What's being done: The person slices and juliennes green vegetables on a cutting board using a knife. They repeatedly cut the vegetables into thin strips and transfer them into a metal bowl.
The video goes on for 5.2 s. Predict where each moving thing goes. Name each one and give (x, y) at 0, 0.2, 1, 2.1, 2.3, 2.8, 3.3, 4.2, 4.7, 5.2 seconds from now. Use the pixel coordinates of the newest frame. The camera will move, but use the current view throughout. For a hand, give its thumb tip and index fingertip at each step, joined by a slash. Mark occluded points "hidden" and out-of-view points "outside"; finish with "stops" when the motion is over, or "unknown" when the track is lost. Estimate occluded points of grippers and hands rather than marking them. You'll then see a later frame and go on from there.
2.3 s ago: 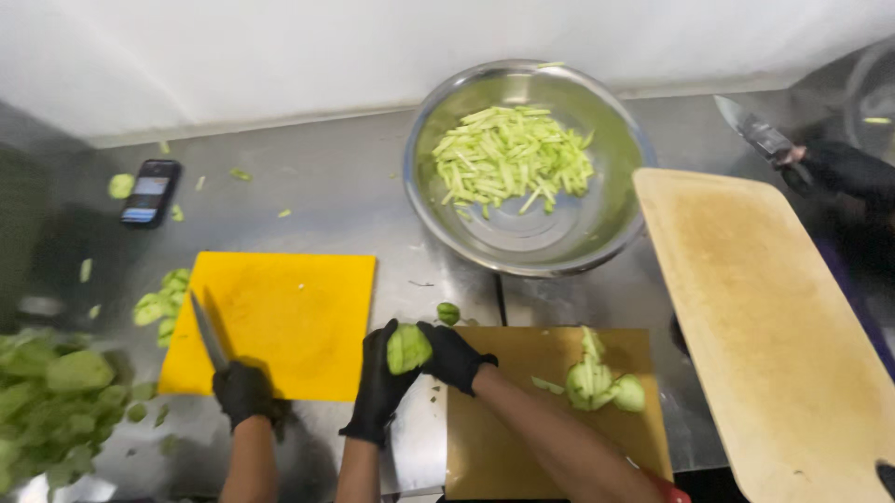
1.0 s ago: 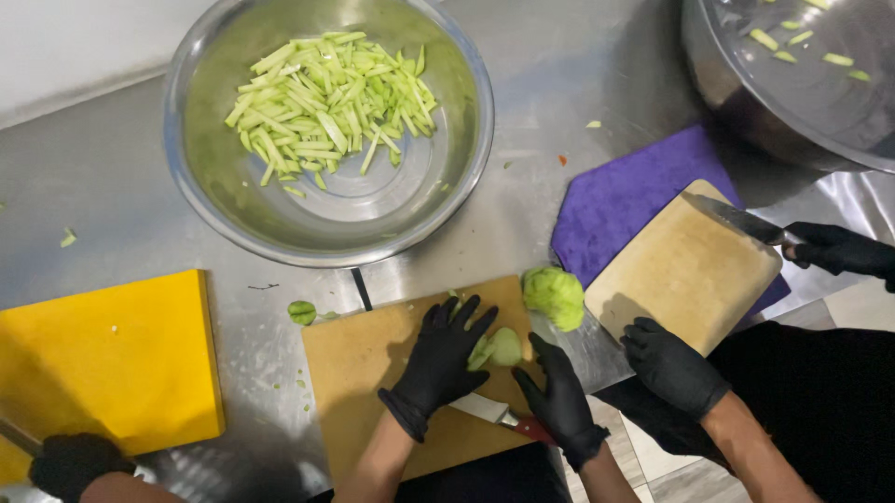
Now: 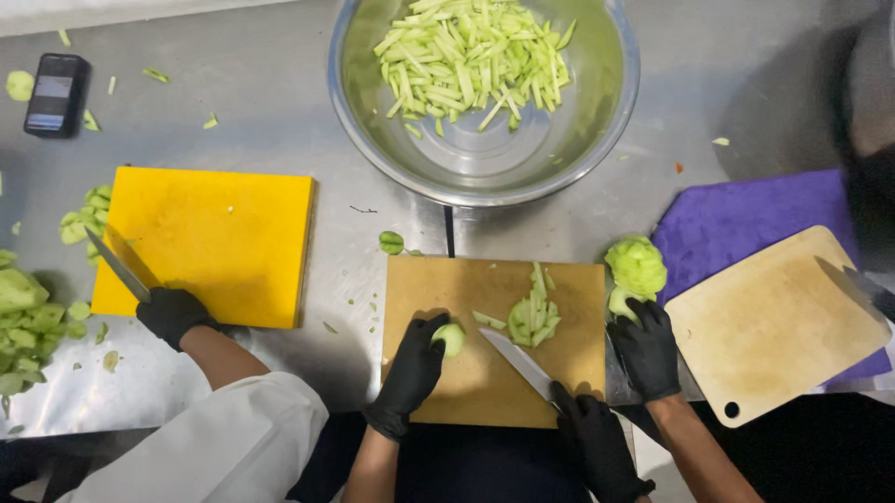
red-handled kitchen knife: (531, 373) (516, 380) (496, 362) (490, 354) (492, 363) (508, 358) (499, 350) (475, 364) (470, 369) (507, 356)
left hand: (443, 342)/(445, 311) (453, 358)/(429, 310) (467, 355)/(457, 317) (464, 366)/(460, 346) (460, 361)/(457, 345) (457, 359)/(454, 347) (456, 358)/(453, 350) (455, 357)/(452, 351) (451, 351)/(447, 342) (474, 339)/(473, 334)
right hand: (559, 426)/(557, 380) (541, 434)/(530, 383) (508, 406)/(509, 367) (503, 405)/(504, 364) (508, 416)/(508, 371) (513, 410)/(513, 368) (501, 404)/(505, 358) (491, 410)/(491, 365) (484, 430)/(482, 380) (519, 404)/(521, 363)

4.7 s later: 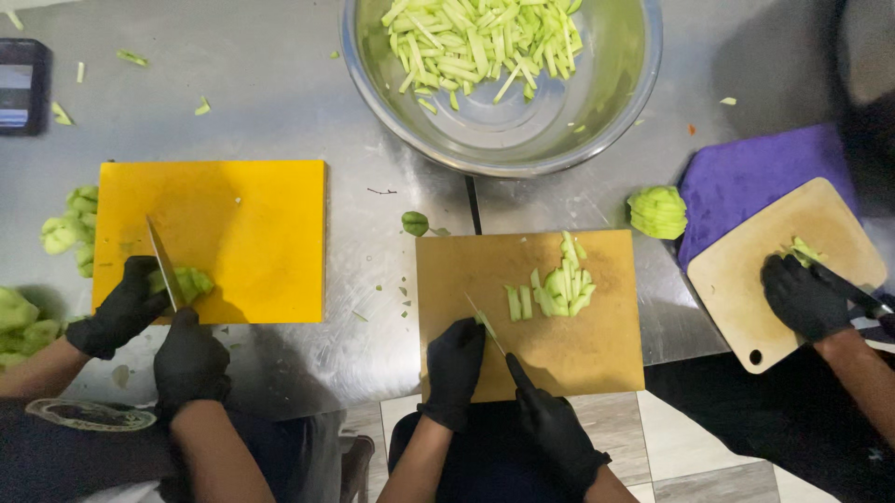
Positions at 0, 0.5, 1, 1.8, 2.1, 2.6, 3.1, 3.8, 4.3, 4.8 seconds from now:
red-handled kitchen knife: (499, 345) (533, 329) (518, 322) (530, 312) (525, 326) (522, 345) (529, 331) (518, 337) (520, 333) (510, 330)
small dark green chayote end: (414, 222) (414, 222) (408, 218) (476, 309) (494, 314) (503, 310) (504, 312) (501, 315) (506, 313) hidden
left hand: (481, 329)/(475, 320) (501, 315)/(498, 310) (425, 219)/(387, 207) (477, 314)/(467, 280) (499, 324)/(485, 299) (504, 325)/(499, 309) (502, 326)/(494, 309) (499, 330)/(496, 319) (499, 329)/(498, 321) (498, 333)/(500, 325)
right hand: (521, 403)/(514, 355) (552, 375)/(550, 334) (535, 360)/(531, 322) (544, 355)/(545, 317) (538, 378)/(541, 334) (543, 406)/(540, 358) (539, 377)/(540, 336) (541, 388)/(537, 343) (540, 380)/(534, 339) (537, 386)/(528, 339)

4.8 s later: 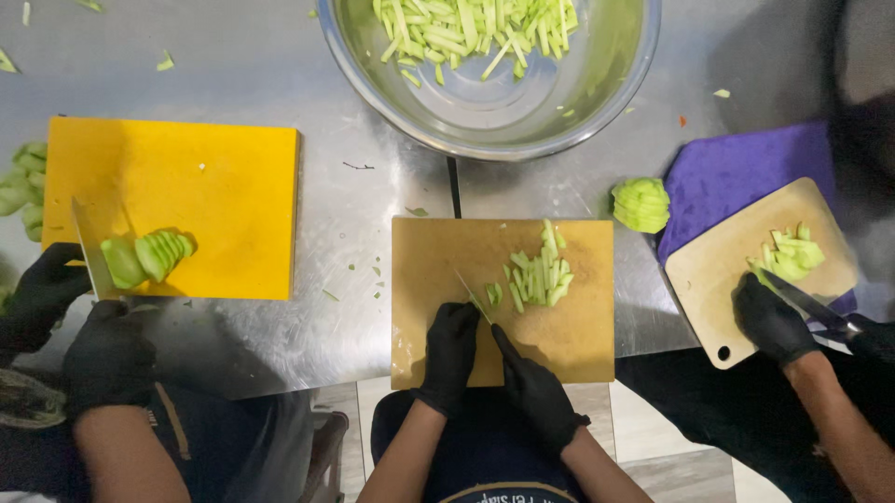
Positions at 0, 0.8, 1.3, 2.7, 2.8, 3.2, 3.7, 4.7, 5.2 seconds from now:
red-handled kitchen knife: (485, 316) (503, 313) (503, 328) (589, 358) (606, 333) (596, 284) (601, 302) stops
large stack of chayote slices: (640, 204) (640, 204) (640, 204) (640, 204) (640, 204) (640, 204) (639, 159) (636, 173) (636, 173)
handful of chayote slices: hidden hidden hidden hidden hidden hidden hidden (567, 230) (445, 302)
left hand: (473, 318)/(476, 310) (490, 315)/(487, 296) (485, 315)/(485, 305) (478, 301)/(444, 260) (466, 310)/(441, 276) (487, 314)/(478, 283) (460, 322)/(447, 295) (442, 318)/(431, 293) (452, 337)/(434, 278)
right hand: (509, 372)/(503, 325) (524, 366)/(520, 323) (524, 394)/(517, 341) (589, 400)/(603, 381) (592, 378)/(607, 359) (576, 319)/(589, 303) (602, 179)/(631, 130) (542, 253)/(554, 213) (534, 321)/(559, 289)

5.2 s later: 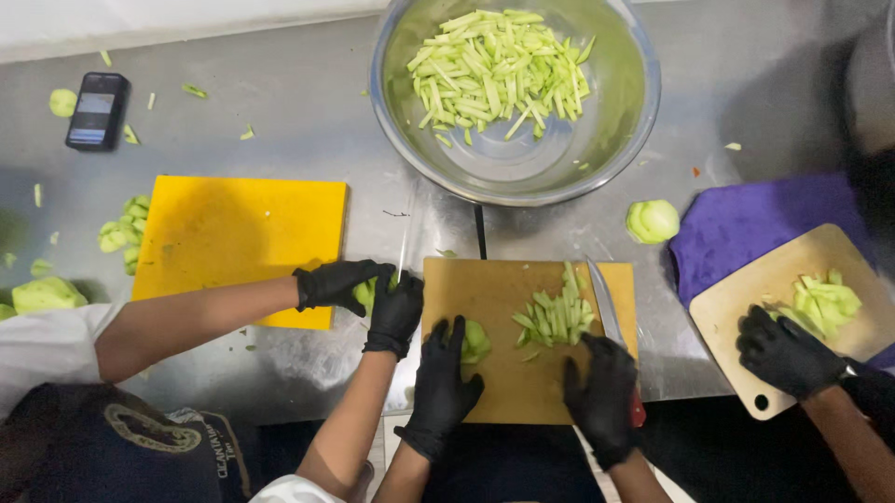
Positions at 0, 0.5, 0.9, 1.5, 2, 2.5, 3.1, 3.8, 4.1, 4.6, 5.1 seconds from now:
red-handled kitchen knife: (611, 328) (571, 394) (520, 374) (520, 379) (530, 361) (512, 357) (503, 368) (498, 366) (519, 352) (499, 366) (498, 369)
handful of chayote slices: (473, 341) (497, 340) (495, 336) (496, 339) (491, 340) (489, 340) (487, 343) (484, 343) (482, 342) (487, 347) (487, 347)
left hand: (479, 376)/(462, 317) (505, 358)/(486, 314) (495, 358)/(487, 325) (492, 358)/(485, 336) (491, 359)/(484, 337) (488, 358)/(483, 341) (488, 363)/(482, 346) (485, 359)/(480, 346) stops
right hand: (559, 362)/(582, 331) (573, 411)/(580, 373) (534, 440)/(535, 387) (536, 440)/(536, 390) (537, 408)/(538, 367) (528, 399)/(527, 364) (522, 435)/(520, 385) (515, 427)/(514, 379) (531, 404)/(533, 364) (517, 424)/(517, 378) (516, 433)/(516, 384)

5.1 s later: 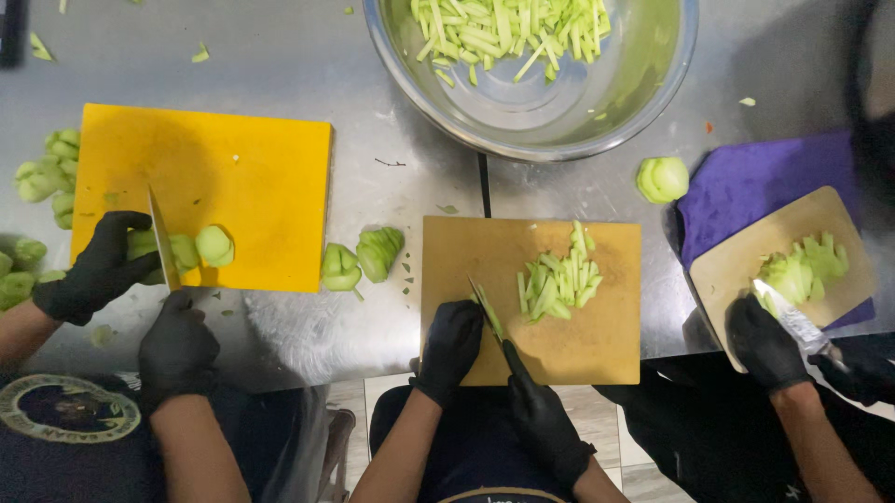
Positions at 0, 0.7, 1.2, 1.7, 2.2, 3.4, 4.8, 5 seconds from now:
red-handled kitchen knife: (498, 330) (508, 324) (532, 323) (508, 324) (482, 256) (487, 270) stops
small stack of chayote slices: (340, 267) (340, 267) (340, 267) (340, 267) (348, 264) (367, 268) (561, 285) (638, 272)
green stack of chayote slices: (379, 251) (379, 251) (379, 251) (379, 251) (379, 251) (445, 259) (589, 319) (624, 367)
left hand: (478, 318)/(477, 310) (477, 321)/(473, 309) (506, 294)/(510, 282) (393, 288)/(326, 231) (355, 284)/(329, 240) (370, 271)/(351, 247) (584, 301)/(573, 267) (637, 294)/(651, 251)
right hand: (512, 391)/(513, 344) (525, 377)/(526, 338) (545, 379)/(550, 342) (524, 376)/(523, 337) (486, 321)/(489, 276) (438, 272)/(438, 234) (691, 350)/(707, 294) (700, 346)/(714, 294)

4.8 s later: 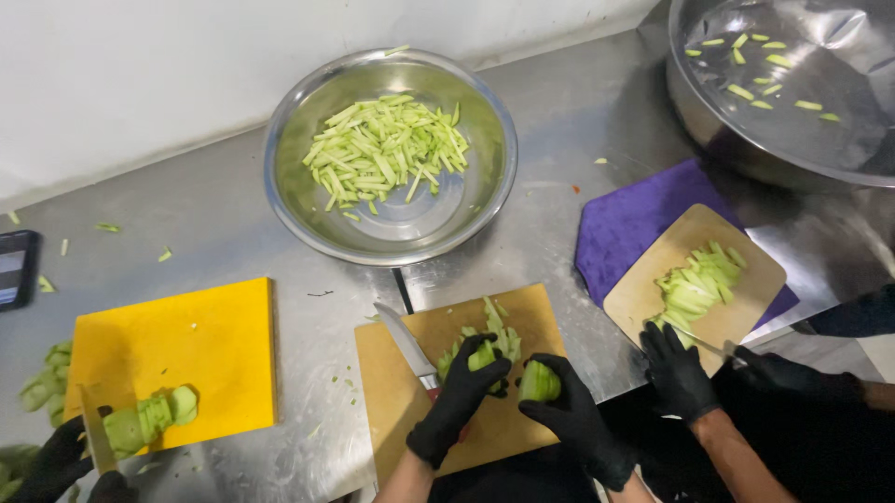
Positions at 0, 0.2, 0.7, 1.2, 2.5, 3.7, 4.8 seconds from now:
red-handled kitchen knife: (422, 369) (422, 369) (422, 369) (422, 369) (445, 408) (447, 421) (442, 413)
small stack of chayote slices: (482, 358) (555, 326) (573, 317) (572, 318) (572, 318) (572, 318) hidden
green stack of chayote slices: (540, 381) (580, 420) (575, 415) hidden (422, 396) (433, 401) (424, 394)
left hand: (506, 366)/(495, 338) (564, 346)/(559, 305) (564, 325)/(554, 285) (394, 438)/(358, 401) (428, 416)/(412, 378) (440, 417)/(424, 382) (429, 416)/(415, 381)
right hand: (643, 384)/(634, 327) (645, 377)/(636, 325) (600, 366)/(595, 325) (406, 416)/(380, 380) (471, 471)/(465, 424) (475, 477)/(458, 426) (470, 471)/(463, 423)

